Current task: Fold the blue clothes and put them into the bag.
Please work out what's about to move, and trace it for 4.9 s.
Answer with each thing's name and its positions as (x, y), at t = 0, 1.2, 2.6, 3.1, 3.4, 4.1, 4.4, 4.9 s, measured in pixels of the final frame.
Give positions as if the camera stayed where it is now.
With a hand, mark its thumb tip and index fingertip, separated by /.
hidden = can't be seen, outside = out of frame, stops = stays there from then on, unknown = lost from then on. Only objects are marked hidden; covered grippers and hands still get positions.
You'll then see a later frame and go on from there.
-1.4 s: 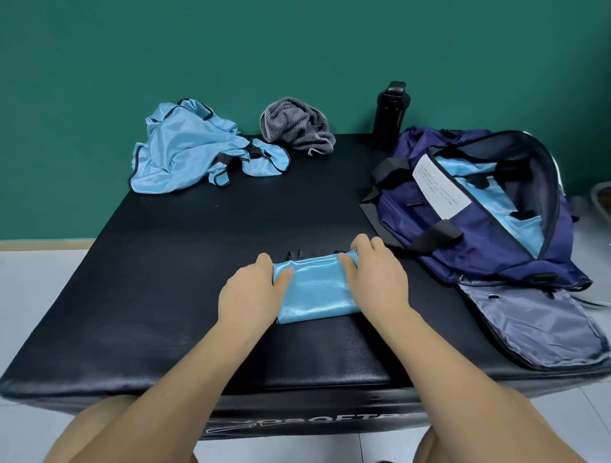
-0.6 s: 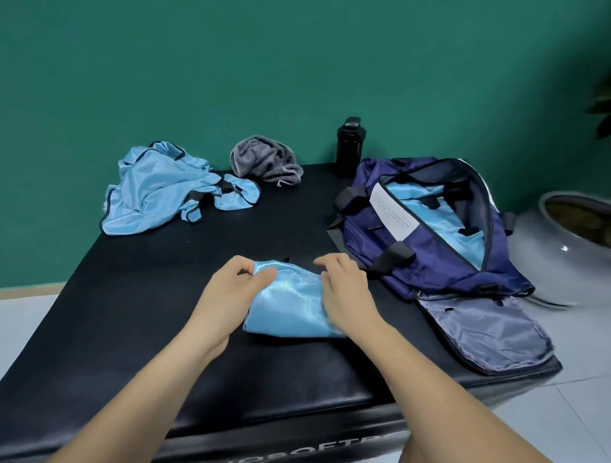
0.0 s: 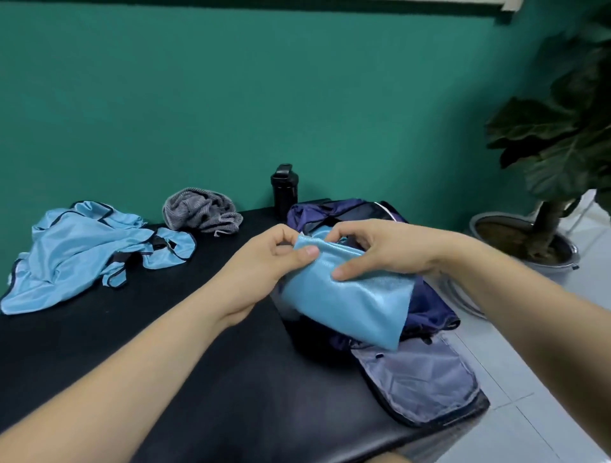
folded light blue vest: (348, 293) (367, 248) (343, 242) (358, 250) stops
light blue vest with black trim: (81, 258) (81, 258) (81, 258) (81, 258) (81, 258) (81, 258) (91, 257) (119, 291)
purple duffel bag: (368, 267) (365, 280) (365, 275) (357, 278) stops
left hand: (314, 251)/(305, 254) (350, 256)/(352, 239) (377, 246)/(372, 235) (240, 296)/(240, 281) (174, 313)/(173, 298) (182, 271)/(169, 261) (179, 278)/(169, 270) (188, 348)/(200, 344)
right hand: (333, 276)/(328, 255) (357, 223)/(346, 206) (406, 230)/(406, 223) (285, 288)/(286, 266) (234, 329)/(235, 309) (223, 336)/(226, 320) (223, 336)/(226, 318) (228, 348)/(215, 309)

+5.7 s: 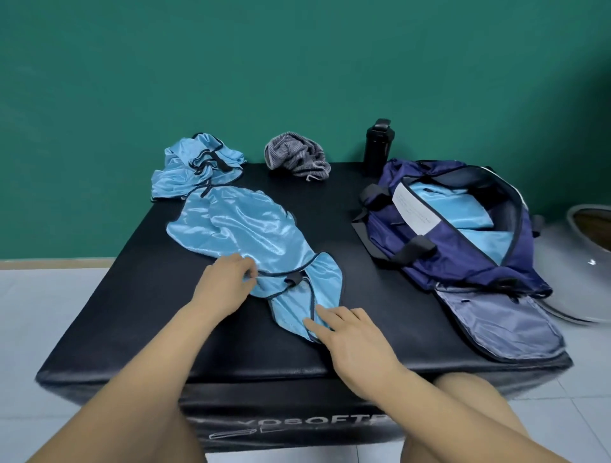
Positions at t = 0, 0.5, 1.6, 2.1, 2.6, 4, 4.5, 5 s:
light blue vest with black trim: (256, 243) (255, 269) (287, 250) (281, 265) (248, 265) (219, 270) (229, 260) (232, 282)
left hand: (252, 280)/(252, 280) (207, 318)/(209, 305) (268, 310)/(269, 313) (311, 203)/(289, 215) (131, 239)/(152, 238) (26, 257)/(60, 253) (49, 221)/(77, 208) (69, 278)/(93, 266)
right hand: (350, 373)/(316, 331) (356, 337)/(344, 315) (387, 195)/(373, 188) (262, 165)/(265, 132) (317, 280)/(319, 282) (291, 258)/(302, 247) (358, 222)/(358, 205) (359, 339)/(364, 331)

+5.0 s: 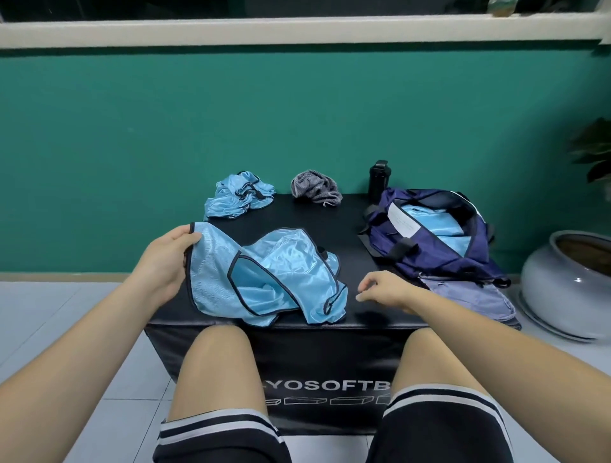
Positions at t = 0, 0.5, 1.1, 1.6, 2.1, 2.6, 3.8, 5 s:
light blue vest with black trim: (267, 275) (265, 278) (261, 257) (276, 209) (271, 165) (305, 212) (315, 278) (318, 286)
left hand: (200, 237)/(210, 232) (197, 245)/(208, 240) (182, 212)/(187, 203) (130, 71)/(134, 58) outside (189, 65)/(181, 41) (260, 210)/(254, 194) (259, 218)/(258, 216)
right hand: (360, 300)/(364, 296) (318, 318)/(325, 309) (353, 198)/(363, 210) (397, 59)/(393, 42) outside (415, 45)/(427, 11) (350, 204)/(358, 187) (354, 211)/(358, 207)

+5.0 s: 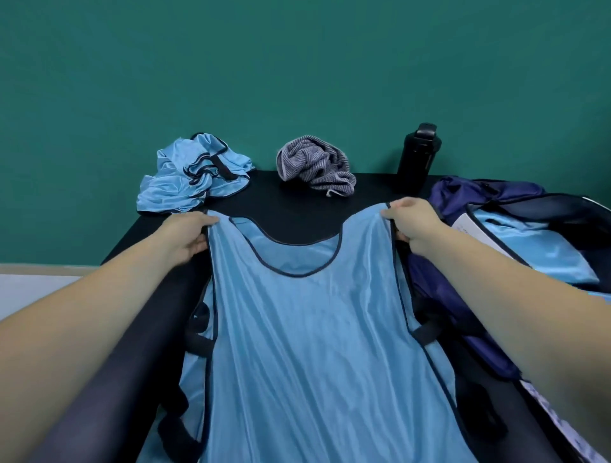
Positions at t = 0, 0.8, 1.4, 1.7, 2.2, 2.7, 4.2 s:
light blue vest with black trim: (315, 353) (314, 340) (315, 335) (314, 333) (307, 332) (296, 326) (299, 319)
left hand: (217, 221)/(216, 218) (242, 213)/(234, 215) (233, 218)/(224, 219) (230, 226)/(220, 219) (233, 200)/(233, 207) (255, 198)/(243, 205) (332, 204)/(332, 188)
right hand: (383, 215)/(392, 211) (369, 218)/(383, 217) (372, 227)/(385, 224) (376, 226)/(381, 225) (349, 226)/(355, 209) (324, 243)/(331, 246) (328, 245)/(333, 246)

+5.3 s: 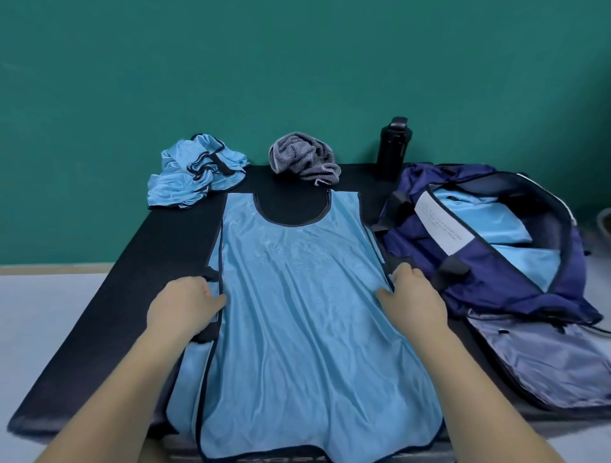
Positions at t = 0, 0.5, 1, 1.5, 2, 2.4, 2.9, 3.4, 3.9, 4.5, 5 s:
light blue vest with black trim: (305, 325) (301, 322) (295, 318) (292, 322) (290, 327) (290, 330) (285, 328) (287, 321) (287, 321) (290, 311) (289, 305)
left hand: (222, 294)/(204, 305) (203, 298)/(192, 308) (191, 301)/(176, 315) (185, 321)/(171, 333) (180, 373)/(161, 387) (157, 397)/(142, 410) (142, 382)/(126, 385) (237, 350)/(232, 303) (229, 276)/(231, 268) (225, 220)/(210, 222) (217, 216)/(213, 220)
right hand: (385, 289)/(398, 283) (388, 286)/(397, 284) (395, 293)/(408, 287) (408, 311)/(415, 312) (401, 362)/(420, 368) (412, 385)/(420, 394) (406, 379)/(426, 383) (350, 339)/(363, 302) (345, 279)/(352, 271) (361, 214)/(367, 211) (367, 203)/(368, 199)

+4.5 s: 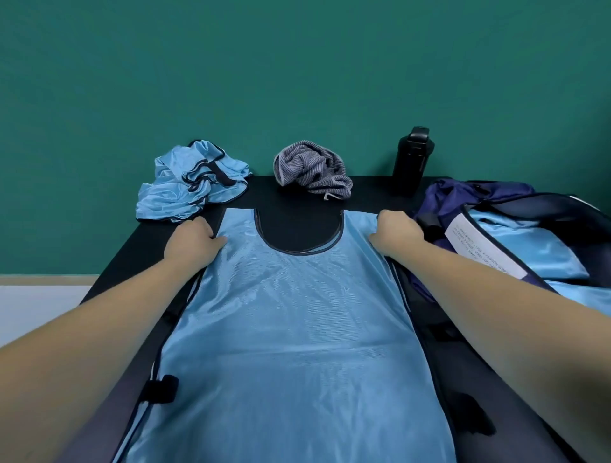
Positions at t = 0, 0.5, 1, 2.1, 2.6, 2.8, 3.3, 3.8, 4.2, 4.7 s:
light blue vest with black trim: (296, 348) (294, 340) (296, 334) (302, 320) (289, 351) (285, 393) (285, 440) (291, 420) (293, 422) (281, 410)
left hand: (223, 238)/(205, 240) (214, 233)/(209, 237) (237, 215)/(232, 202) (233, 162)/(227, 162) (194, 202)/(187, 199) (176, 256)/(169, 255) (147, 434)/(138, 442) outside outside (171, 349)/(157, 348)
right hand: (379, 235)/(386, 232) (384, 222)/(385, 217) (358, 216)/(363, 201) (362, 169)/(368, 164) (384, 207)/(390, 200) (394, 266)/(401, 259) (426, 440)/(429, 445) outside outside (354, 458)/(361, 450)

